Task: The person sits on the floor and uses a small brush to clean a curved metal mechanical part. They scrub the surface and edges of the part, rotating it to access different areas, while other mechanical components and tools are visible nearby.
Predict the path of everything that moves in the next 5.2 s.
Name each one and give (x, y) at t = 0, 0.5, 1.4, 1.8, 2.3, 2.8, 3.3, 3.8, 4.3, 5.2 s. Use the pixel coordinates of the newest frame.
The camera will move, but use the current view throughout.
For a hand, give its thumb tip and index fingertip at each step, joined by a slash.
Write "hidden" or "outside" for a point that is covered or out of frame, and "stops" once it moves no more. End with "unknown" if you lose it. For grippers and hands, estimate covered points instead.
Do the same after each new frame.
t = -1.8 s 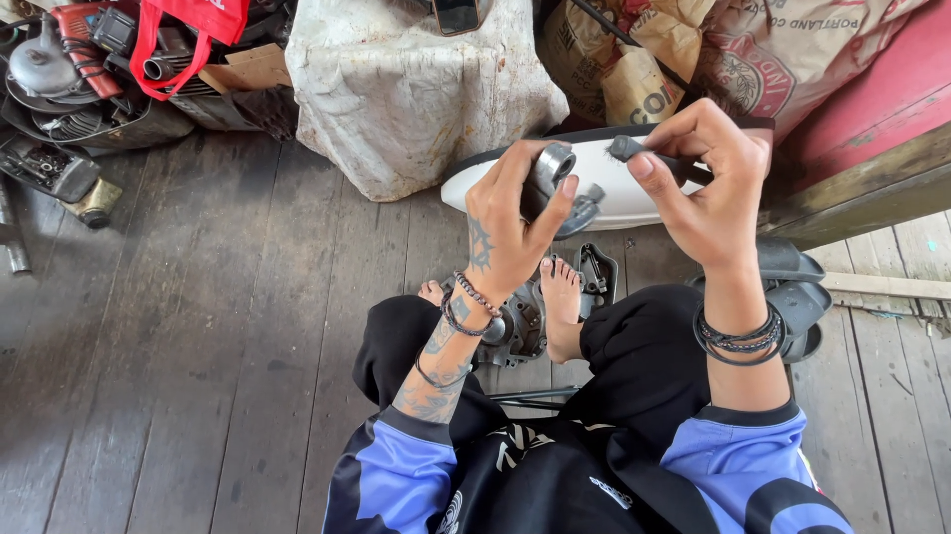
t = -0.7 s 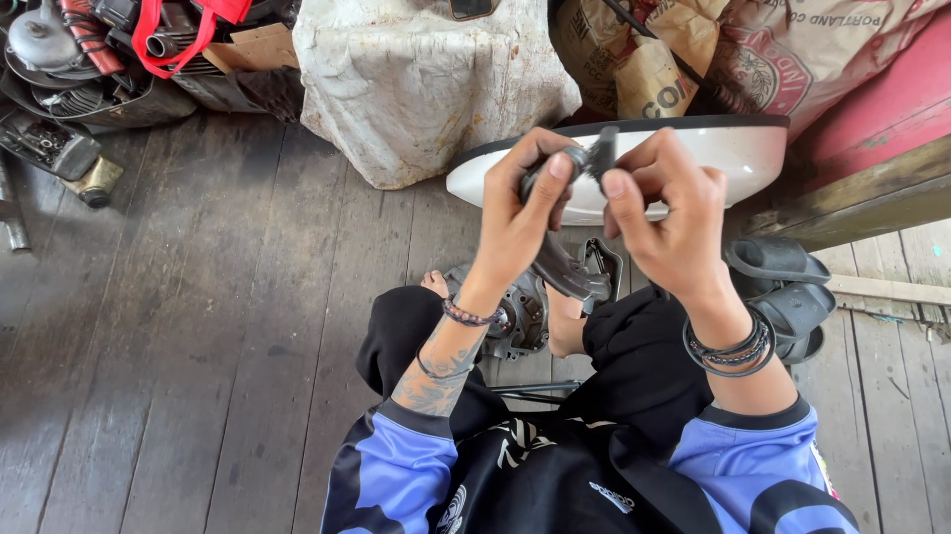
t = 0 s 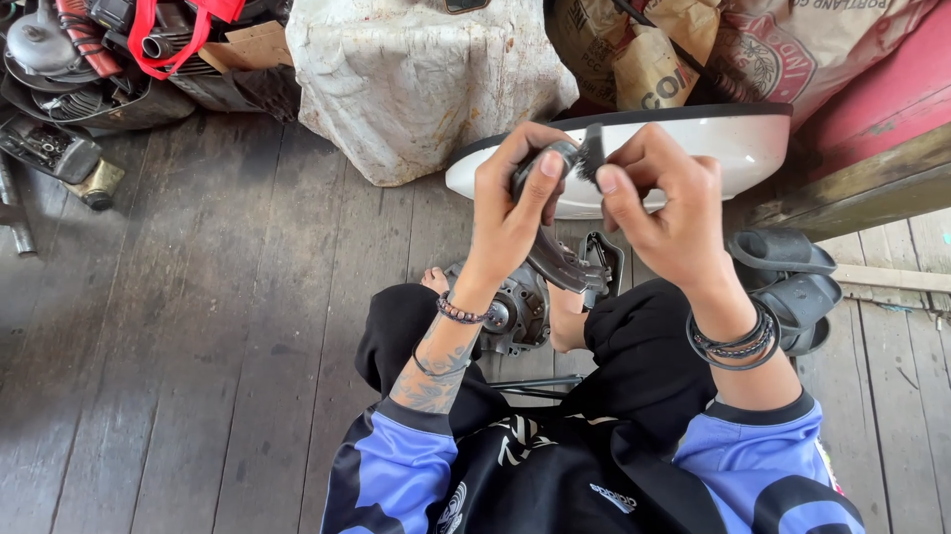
curved metal brake shoe: (544, 237) (557, 197) (567, 209) (568, 208) (559, 206) (562, 207) (554, 202) (540, 235) (534, 244) (526, 252)
small black brush: (599, 181) (653, 170) (695, 159) (698, 159) (684, 160) (671, 158) (666, 159) (606, 204) (585, 206) (620, 198)
left hand: (554, 155)/(575, 150) (616, 205)/(596, 166) (609, 200)/(595, 174) (615, 198)/(593, 178) (614, 210)/(589, 180) (615, 209)/(589, 180) (608, 204)/(580, 176) (540, 166)/(549, 162) (531, 149)/(550, 171) (523, 127)/(546, 171)
right hand: (607, 164)/(610, 184) (628, 175)/(622, 161) (628, 194)/(633, 179) (622, 194)/(634, 178) (631, 187)/(639, 175) (633, 183)/(642, 167) (623, 174)/(636, 165) (585, 187)/(601, 181) (572, 196)/(591, 199) (562, 193)/(580, 188)

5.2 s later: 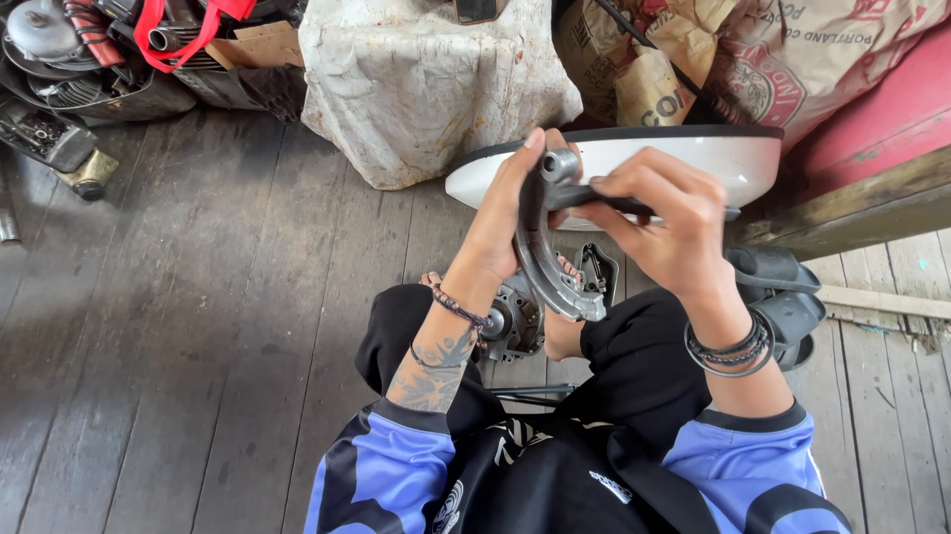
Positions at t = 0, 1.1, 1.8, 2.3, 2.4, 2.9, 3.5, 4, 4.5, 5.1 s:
curved metal brake shoe: (538, 252) (549, 232) (571, 220) (559, 218) (566, 221) (569, 220) (552, 211) (567, 218) stops
small black brush: (632, 203) (648, 208) (615, 211) (596, 224) (605, 217) (602, 221) (588, 235) (599, 222) (599, 227) (607, 223)
left hand: (541, 130)/(560, 174) (526, 146)/(573, 154) (543, 155)/(581, 160) (535, 150)/(571, 162) (545, 152)/(581, 164) (555, 151)/(583, 167) (535, 147)/(560, 169) (556, 152)/(570, 174) stops
right hand: (575, 196)/(593, 192) (633, 174)/(648, 177) (608, 184)/(618, 196) (584, 194)/(601, 206) (597, 187)/(612, 201) (590, 188)/(608, 204) (569, 207)/(590, 209) (585, 197)/(611, 197) (584, 198)/(612, 205) (591, 193)/(621, 202)

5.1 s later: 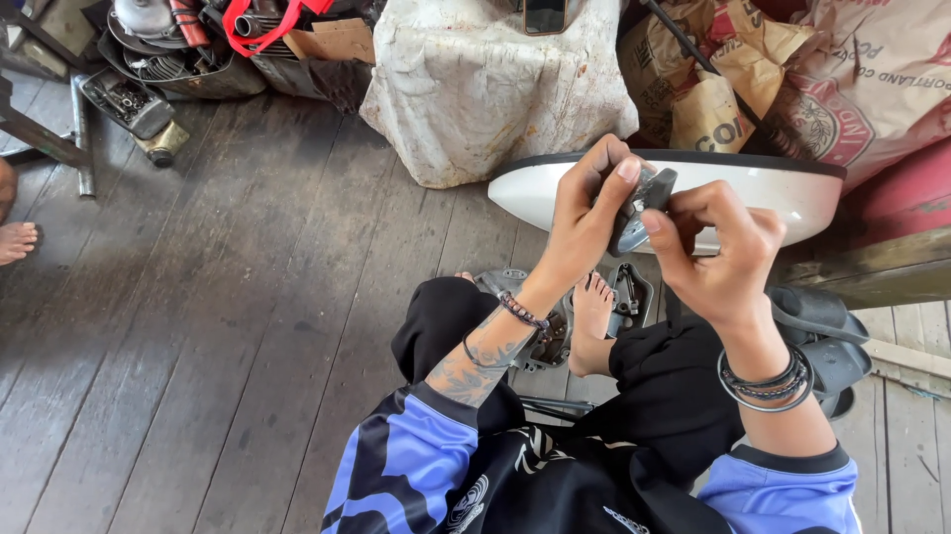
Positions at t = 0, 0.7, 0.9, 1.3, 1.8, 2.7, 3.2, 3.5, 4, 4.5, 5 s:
curved metal brake shoe: (632, 225) (625, 223) (624, 226) (621, 226) (623, 224) (595, 218) (598, 225) (599, 231) (642, 158) (613, 127) (629, 123)
small black brush: (664, 237) (661, 240) (662, 240) (658, 240) (663, 237) (661, 240) (743, 166) (689, 186) (788, 174) (688, 230) (752, 198)
left hand: (632, 159)/(630, 187) (625, 158)/(626, 185) (625, 157)/(623, 186) (623, 157)/(624, 184) (618, 156)/(627, 182) (557, 147)/(587, 184) (551, 149)/(581, 187) (560, 148)/(586, 191) (552, 142)/(670, 116) (498, 138)/(641, 88) (549, 136)/(644, 93)
right hand: (652, 206)/(681, 218) (651, 208)/(675, 219) (649, 212)/(674, 224) (648, 211)/(671, 220) (645, 210)/(669, 220) (620, 236)/(637, 224) (745, 150)/(751, 157) (647, 205)/(688, 196) (705, 171)/(752, 166) (668, 196)/(677, 188) (690, 205)/(733, 147)

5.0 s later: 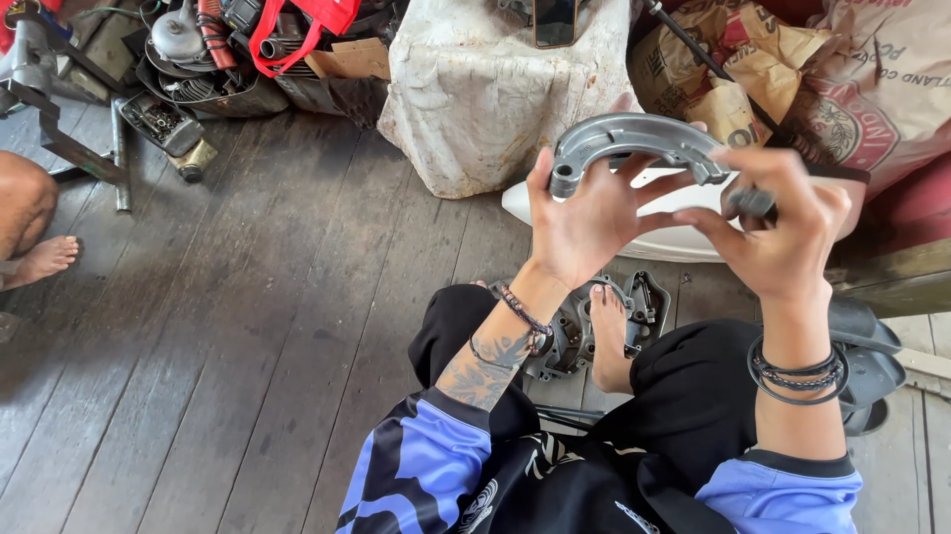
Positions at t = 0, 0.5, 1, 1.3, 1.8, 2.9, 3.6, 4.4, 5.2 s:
curved metal brake shoe: (629, 133) (627, 142) (631, 163) (626, 158) (643, 166) (646, 183) (642, 196) (628, 189) (650, 211)
small black brush: (753, 205) (745, 169) (758, 183) (743, 179) (734, 181) (730, 223) (735, 211) (726, 211) (744, 190)
left hand: (550, 148)/(642, 104) (575, 179)/(619, 94) (620, 211)/(641, 108) (623, 210)/(631, 109) (644, 224)/(658, 127) (638, 226)/(681, 152) (632, 281)/(687, 151) (611, 230)/(687, 143) (645, 229)/(711, 182)
right hand: (691, 213)/(733, 155) (759, 172)/(763, 164) (711, 152)/(729, 174) (688, 157)/(723, 177) (688, 165)/(724, 195) (669, 211)/(712, 222) (689, 200)/(722, 223) (686, 197)/(705, 204) (696, 210)/(719, 204)

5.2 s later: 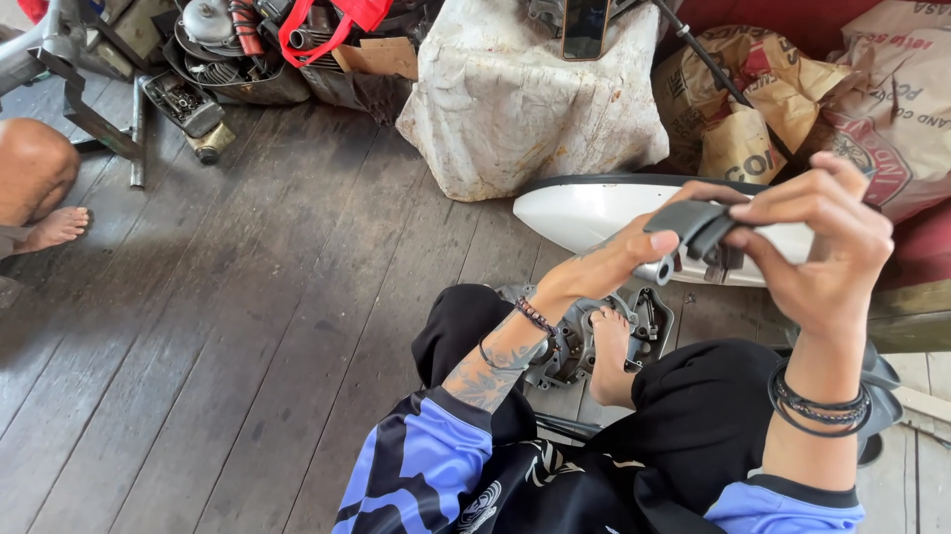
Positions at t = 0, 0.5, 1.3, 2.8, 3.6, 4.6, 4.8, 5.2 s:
curved metal brake shoe: (681, 223) (677, 207) (677, 203) (660, 186) (650, 176) (632, 160) (641, 168) (653, 176)
small black brush: (773, 211) (779, 205) (769, 212) (778, 204) (785, 207) (757, 211) (754, 210) (744, 219)
left hand: (678, 239)/(742, 200) (672, 225)/(729, 189) (672, 220)/(724, 179) (646, 214)/(707, 156) (636, 216)/(685, 141) (603, 207)/(662, 128) (620, 221)/(671, 132) (642, 214)/(688, 145)
right hand: (723, 226)/(746, 223) (729, 209)/(743, 207) (716, 219)/(732, 212) (705, 204)/(719, 207) (749, 186)/(760, 189) (728, 190)/(741, 200) (727, 190)/(740, 199) (716, 192)/(732, 201)

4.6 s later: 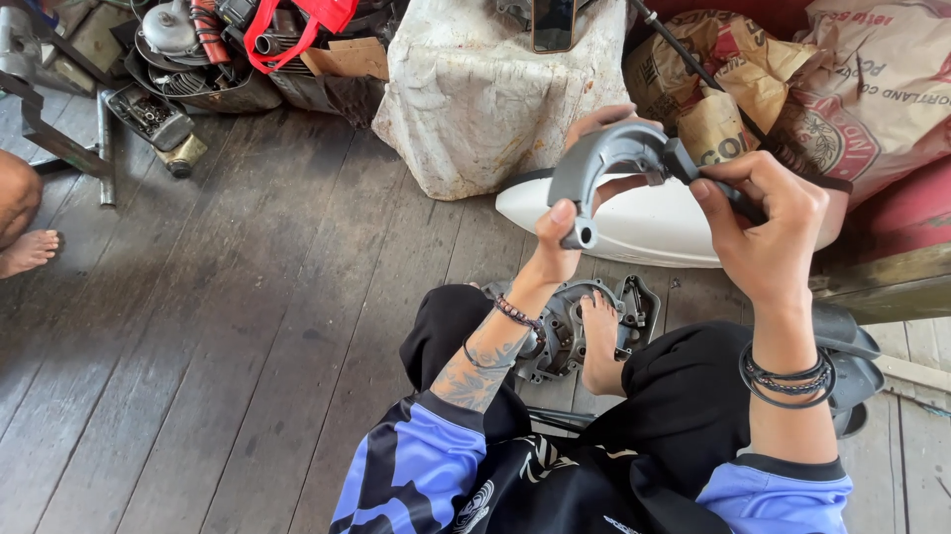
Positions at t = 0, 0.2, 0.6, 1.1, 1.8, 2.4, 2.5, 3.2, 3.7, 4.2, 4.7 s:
curved metal brake shoe: (600, 151) (610, 158) (622, 166) (622, 160) (626, 163) (604, 152) (607, 149) (640, 160) (627, 170) (644, 175) (646, 168)
small black brush: (728, 194) (726, 193) (716, 203) (720, 198) (721, 201) (730, 206) (737, 202) (755, 192) (741, 185) (785, 174) (771, 181)
left hand: (573, 201)/(629, 117) (591, 214)/(638, 120) (613, 205)/(656, 132) (613, 210)/(649, 127) (619, 205)/(661, 134) (591, 194)/(629, 118) (593, 189)/(630, 116) (554, 145)/(665, 128) (557, 150)/(653, 120) (601, 155)/(660, 137) (595, 164)/(659, 134)
right hand: (699, 175)/(712, 184) (698, 175)/(711, 183) (688, 178)/(704, 185) (693, 177)/(710, 189) (693, 178)/(709, 186) (694, 184)/(713, 199) (698, 181)/(718, 194) (729, 166)/(757, 135) (700, 169)/(722, 164) (705, 159)/(734, 161) (674, 178)/(699, 176)

